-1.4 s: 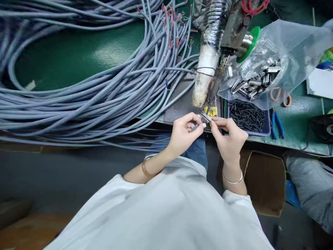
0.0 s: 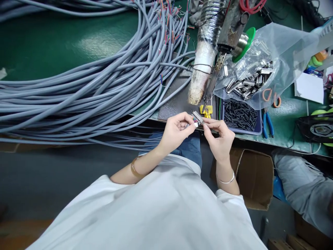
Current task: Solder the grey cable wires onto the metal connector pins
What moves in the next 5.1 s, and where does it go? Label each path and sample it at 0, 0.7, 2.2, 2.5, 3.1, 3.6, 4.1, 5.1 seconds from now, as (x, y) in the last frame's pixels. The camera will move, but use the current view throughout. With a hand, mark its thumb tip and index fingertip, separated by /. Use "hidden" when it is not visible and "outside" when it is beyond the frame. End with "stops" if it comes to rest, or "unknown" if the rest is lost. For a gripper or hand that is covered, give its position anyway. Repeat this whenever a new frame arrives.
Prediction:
grey cable: (186, 125) (190, 118) (159, 153) (187, 156) stops
metal pin connector: (198, 117) (201, 111) (202, 150) (197, 148) stops
grey cable: hidden hidden hidden (162, 105) (181, 137) (183, 164) (189, 141) (191, 129)
thin solder wire: hidden hidden (264, 129) (253, 123) (232, 112) hidden hidden hidden
left hand: (200, 126)/(193, 128) (203, 115)/(195, 118) (195, 161)/(197, 161) (166, 108)/(168, 109) (180, 141)/(185, 135) (197, 166)/(191, 167) (204, 140)/(197, 145) (198, 132)/(202, 131)
right hand: (204, 127)/(205, 128) (207, 118)/(208, 120) (328, 205)/(319, 185) unknown

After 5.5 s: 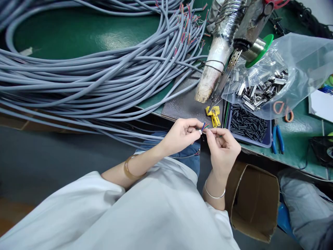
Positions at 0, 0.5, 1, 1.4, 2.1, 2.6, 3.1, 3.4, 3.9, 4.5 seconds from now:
grey cable: (194, 131) (193, 133) (199, 144) (188, 126) (194, 124) (196, 129) (194, 123) (195, 124) (195, 119) (195, 116)
metal pin connector: hidden hidden hidden hidden (271, 115) (212, 131) (221, 124) (217, 124) (211, 119) (211, 115)
left hand: (201, 135)/(205, 133) (201, 137)/(203, 136) (213, 155)/(204, 152) (198, 125)/(193, 125) (207, 124)/(203, 122) (212, 139)/(210, 133) (208, 121)/(199, 122) (209, 126)/(200, 125) (210, 119)/(202, 121) (208, 116)/(201, 118)
right hand: (209, 131)/(207, 132) (205, 133)/(206, 137) (246, 153)/(252, 141) (258, 111)/(259, 113) (261, 115)/(266, 122) (217, 133)/(219, 138) (218, 135)/(216, 133) (217, 134)/(217, 133) (214, 126)/(215, 132) (212, 123)/(213, 129)

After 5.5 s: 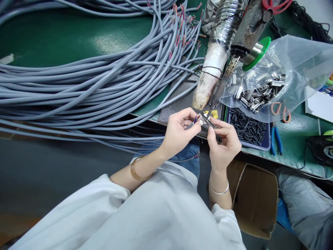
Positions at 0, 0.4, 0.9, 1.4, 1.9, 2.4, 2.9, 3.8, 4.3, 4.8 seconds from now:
grey cable: (192, 124) (191, 127) (194, 137) (192, 138) (192, 137) (192, 132) (191, 126) stops
metal pin connector: (207, 121) (206, 125) (206, 137) (207, 132) (207, 137) (206, 128) (207, 121) stops
thin solder wire: hidden hidden (231, 116) (222, 128) (225, 123) (233, 119) (230, 115) hidden hidden hidden
left hand: (204, 124)/(199, 125) (203, 126)/(199, 126) (205, 142)/(208, 131) (204, 143)/(204, 134) (205, 144)/(198, 137) (205, 135)/(195, 132) (204, 124)/(198, 125) (203, 124)/(198, 124) (203, 126)/(198, 127) (203, 123)/(198, 126)
right hand: (209, 129)/(210, 133) (206, 133)/(206, 138) (226, 140)/(224, 133) (204, 143)/(203, 141) (222, 146)/(224, 143) (208, 138)/(209, 139) (210, 132)/(209, 134) (209, 132)/(208, 132) (209, 132)/(210, 133) (208, 130)/(209, 131)

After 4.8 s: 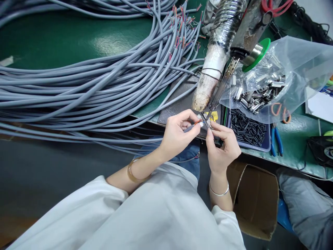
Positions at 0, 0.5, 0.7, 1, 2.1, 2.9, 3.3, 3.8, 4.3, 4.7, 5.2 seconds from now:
grey cable: (190, 128) (190, 128) (190, 129) (191, 134) (190, 138) (189, 137) (188, 137) (177, 143) (178, 141) (189, 144) (191, 134)
metal pin connector: (207, 122) (205, 123) (207, 124) (207, 134) (205, 134) (201, 136) (204, 132) (198, 140) (198, 139) (201, 138) (204, 130)
thin solder wire: hidden hidden hidden hidden hidden hidden (225, 134) (225, 136) (223, 132) (224, 126) (225, 117)
left hand: (202, 125)/(198, 127) (200, 126)/(198, 127) (201, 130)/(199, 126) (200, 138)/(199, 134) (201, 139)/(197, 135) (197, 140)/(200, 134) (198, 140)/(196, 135) (187, 145)/(184, 143) (186, 143)/(183, 140) (201, 146)/(194, 142) (204, 136)/(194, 133)
right hand: (208, 131)/(209, 133) (206, 132)/(207, 134) (207, 134)/(208, 136) (217, 139)/(218, 139) (209, 140)/(205, 130) (203, 145)/(201, 132) (196, 151)/(192, 141) (216, 165)/(220, 162) (201, 155)/(204, 158) (205, 144)/(206, 149) (207, 141)/(207, 142)

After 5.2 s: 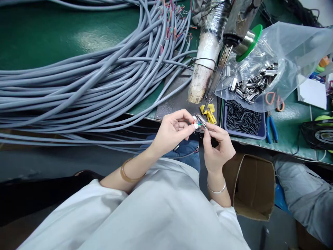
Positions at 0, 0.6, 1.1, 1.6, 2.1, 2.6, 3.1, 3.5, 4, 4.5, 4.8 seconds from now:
grey cable: (189, 127) (189, 120) (188, 122) (188, 122) (187, 121) (188, 121) (188, 121) (187, 123) (188, 120) (188, 122) (183, 132)
metal pin connector: (201, 122) (202, 113) (202, 115) (202, 113) (202, 112) (202, 113) (202, 114) (201, 113) (203, 111) (202, 115) (202, 123)
left hand: (202, 127)/(192, 126) (200, 117)/(195, 119) (199, 118)/(194, 119) (198, 119)/(196, 122) (197, 116)/(194, 118) (198, 116)/(194, 118) (198, 118)/(194, 120) (197, 120)/(196, 122) (197, 117)/(198, 119) (197, 121)/(197, 122) (195, 132)/(200, 124)
right hand: (205, 133)/(205, 133) (206, 123)/(206, 125) (203, 126)/(204, 128) (206, 123)/(206, 124) (205, 121)/(205, 122) (205, 121)/(205, 123) (204, 122)/(206, 126) (205, 122)/(206, 126) (205, 118)/(206, 120) (204, 123)/(205, 126) (207, 128)/(207, 130)

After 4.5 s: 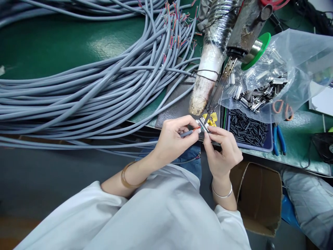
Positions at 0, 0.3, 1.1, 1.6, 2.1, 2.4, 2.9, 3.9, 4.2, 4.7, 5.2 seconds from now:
grey cable: (188, 133) (183, 143) (187, 149) (188, 144) (189, 133) (189, 131) (188, 130) (188, 131) (187, 130) (190, 142) (183, 148)
metal pin connector: (203, 126) (204, 135) (207, 136) (202, 136) (203, 126) (203, 123) (204, 122) (203, 123) (204, 120) (207, 140) (204, 147)
thin solder wire: hidden hidden (228, 132) (227, 122) hidden hidden hidden hidden hidden hidden hidden
left hand: (198, 131)/(198, 133) (196, 144)/(201, 135) (199, 150)/(198, 145) (200, 147)/(195, 145) (200, 134)/(196, 134) (200, 129)/(196, 131) (199, 128)/(197, 130) (198, 130)/(197, 131) (199, 128)/(196, 129) (204, 143)/(197, 141) (196, 149)/(194, 146)
right hand: (206, 135)/(206, 138) (208, 139)/(208, 142) (206, 161)/(203, 155) (211, 146)/(211, 148) (206, 138)/(206, 141) (206, 134)/(206, 137) (206, 132)/(207, 133) (206, 132)/(207, 134) (205, 131)/(205, 132) (206, 146)/(209, 150) (208, 141)/(212, 145)

